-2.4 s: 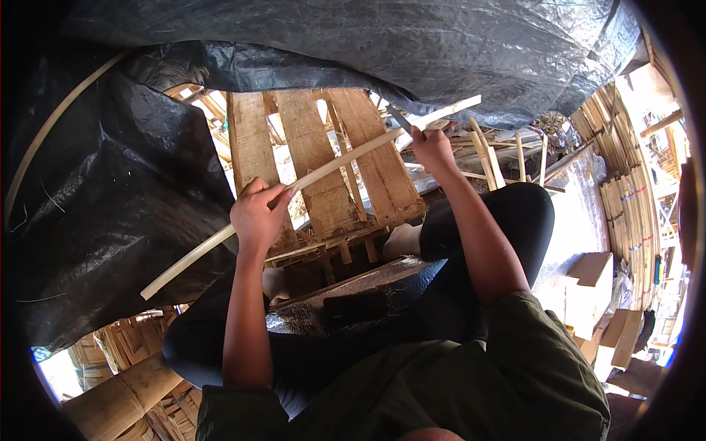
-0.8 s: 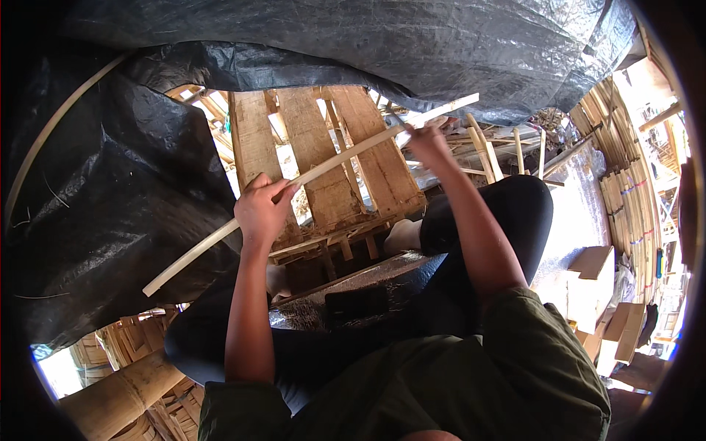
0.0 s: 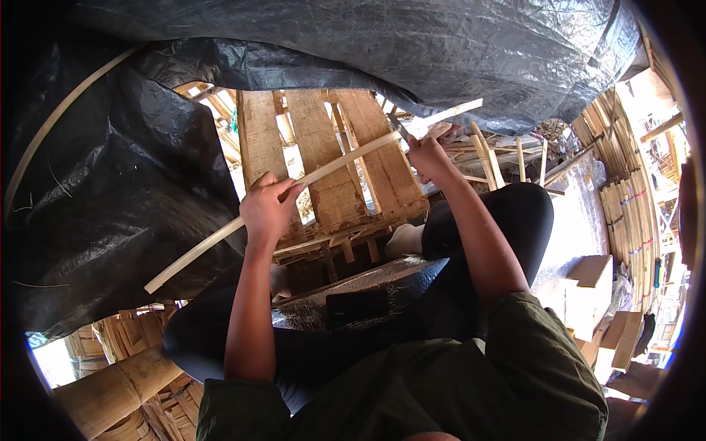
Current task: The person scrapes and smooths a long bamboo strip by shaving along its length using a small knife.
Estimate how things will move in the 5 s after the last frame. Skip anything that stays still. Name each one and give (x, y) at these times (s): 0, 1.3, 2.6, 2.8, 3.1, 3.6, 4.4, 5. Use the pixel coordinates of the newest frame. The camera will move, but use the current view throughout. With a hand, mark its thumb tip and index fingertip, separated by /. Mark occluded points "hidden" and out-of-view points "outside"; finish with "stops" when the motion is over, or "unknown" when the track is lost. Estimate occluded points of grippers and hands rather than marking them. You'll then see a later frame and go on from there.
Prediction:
small knife with pink handle: (404, 133) (439, 124) (412, 131) (426, 131) (407, 133) (444, 121) (435, 125) (436, 121)
left hand: (302, 187)/(292, 183) (312, 181)/(304, 177) stops
right hand: (408, 137)/(415, 154) (439, 125)/(445, 142) (414, 139)/(417, 147) (425, 134)/(431, 141) (411, 136)/(419, 154) (443, 122)/(451, 139) (438, 138)/(432, 143) (436, 132)/(429, 144)

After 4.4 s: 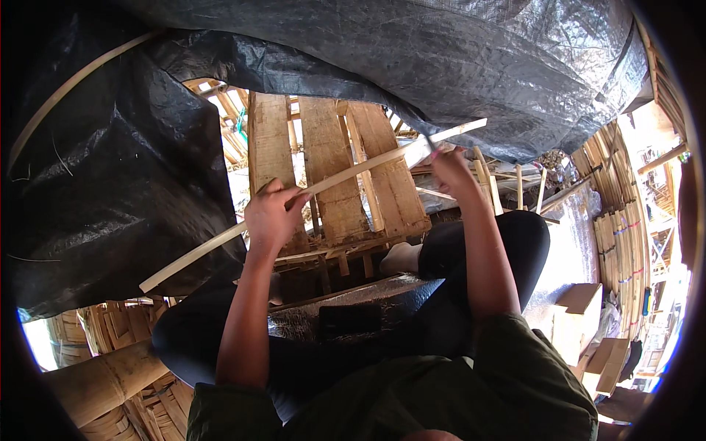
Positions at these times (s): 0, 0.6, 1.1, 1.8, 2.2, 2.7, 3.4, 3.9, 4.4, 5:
long pale bamboo strip: (317, 189) (316, 189) (317, 189) (317, 192) (319, 190) (320, 191) (311, 199) (318, 196) (302, 190) (294, 192)
small knife with pink handle: (431, 148) (432, 144) (405, 164) (410, 160) (402, 165) (411, 158) (412, 165) (411, 163) (403, 172) (392, 176)
left hand: (308, 195)/(299, 190) (308, 195)/(299, 190) (308, 196)/(299, 189) (308, 200)/(299, 194) (308, 199)/(298, 194) (314, 198)/(305, 192) (292, 212)/(285, 206) (297, 208)/(293, 205) (268, 211)/(266, 208) (261, 214)/(258, 212)
right hand: (433, 161)/(426, 165) (431, 154)/(424, 166) (411, 163)/(412, 175) (419, 164)/(418, 184) (407, 166)/(411, 191) (412, 168)/(417, 178) (414, 168)/(418, 183) (421, 167)/(422, 171) (417, 173)/(422, 177) (407, 176)/(411, 177)

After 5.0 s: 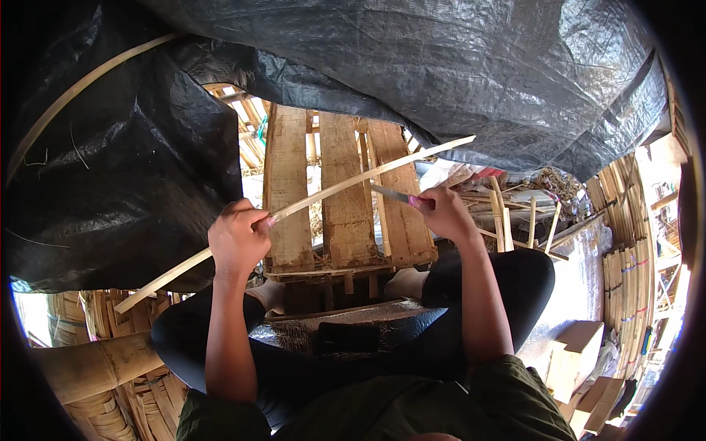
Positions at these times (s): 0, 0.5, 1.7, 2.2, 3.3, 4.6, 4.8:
long pale bamboo strip: (301, 205) (304, 207) (328, 210) (326, 212) (325, 213) stops
small knife with pink handle: (400, 197) (443, 187) (396, 186) (423, 179) (371, 194) (392, 174) (436, 179)
left hand: (267, 223)/(265, 220) (275, 218)/(270, 218) (315, 219)/(308, 214) (318, 220)/(310, 215) (319, 218)/(310, 216) (312, 219)/(311, 216) (319, 214)/(314, 209)
right hand: (416, 199)/(419, 200) (452, 192)/(458, 198) (407, 192)/(404, 189) (430, 184)/(427, 186) (382, 205)/(383, 208) (402, 186)/(402, 182) (439, 181)/(441, 192)

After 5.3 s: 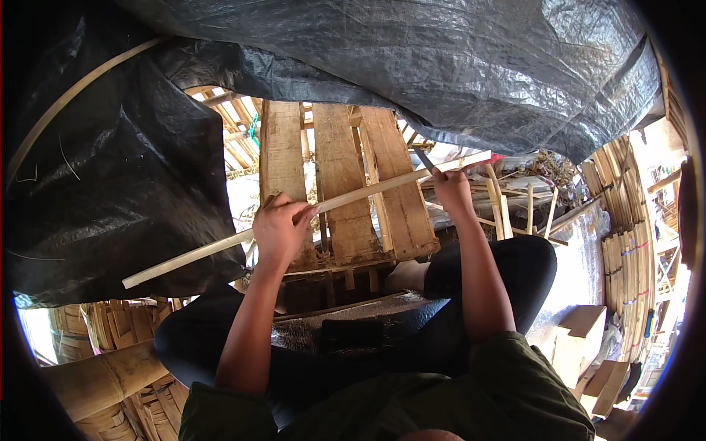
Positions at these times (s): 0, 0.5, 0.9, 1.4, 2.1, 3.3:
small knife with pink handle: (430, 166) (409, 173) (443, 165) stops
right hand: (433, 171)/(436, 184) (420, 172)/(426, 186) (446, 166)/(449, 180) (452, 168)/(453, 181) (447, 167)/(449, 181) (445, 170)/(449, 188)

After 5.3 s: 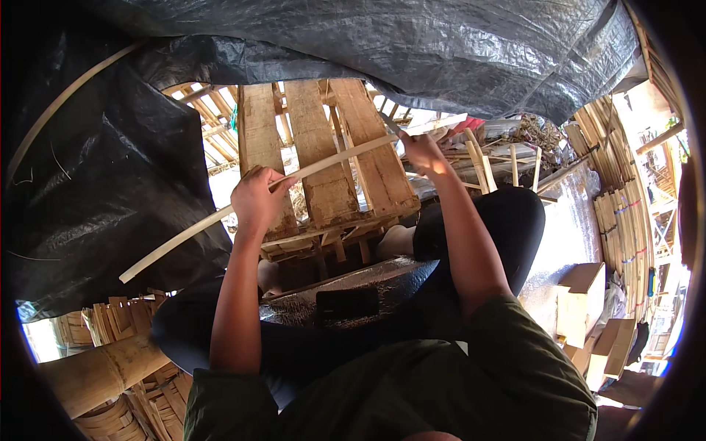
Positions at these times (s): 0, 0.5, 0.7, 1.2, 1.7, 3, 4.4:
small knife with pink handle: (397, 131) (408, 134) (437, 124) (431, 123) (443, 118) stops
left hand: (296, 182)/(279, 185) (304, 177)/(286, 178) (303, 175)/(287, 176) (299, 176)/(283, 179) (298, 176)/(282, 178) (307, 173)/(292, 175) (300, 175)/(283, 177)
right hand: (404, 133)/(411, 150) (416, 129)/(417, 143) (429, 125)/(433, 140) (435, 123)/(432, 141) (437, 122)/(433, 137) (445, 123)/(442, 134) (440, 121)/(436, 132)

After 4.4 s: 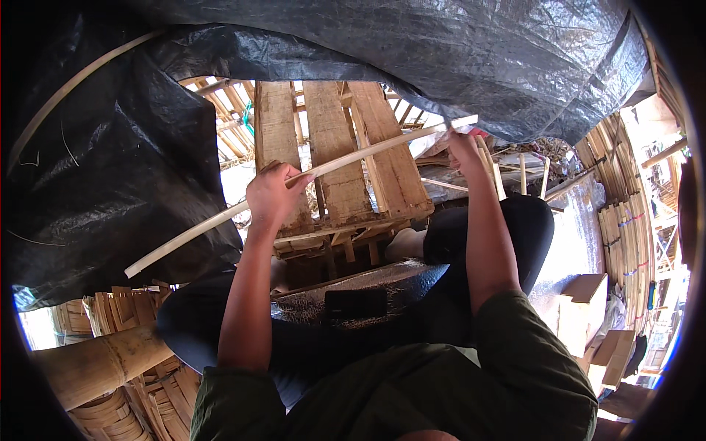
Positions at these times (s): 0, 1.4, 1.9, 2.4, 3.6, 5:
small knife with pink handle: (449, 127) (412, 135) (417, 133) (404, 113) (373, 110) (411, 123)
right hand: (446, 128)/(442, 138) (418, 138)/(417, 151) (417, 135)/(422, 154) (421, 128)/(423, 138) (388, 124)/(394, 126) (414, 130)/(419, 129)

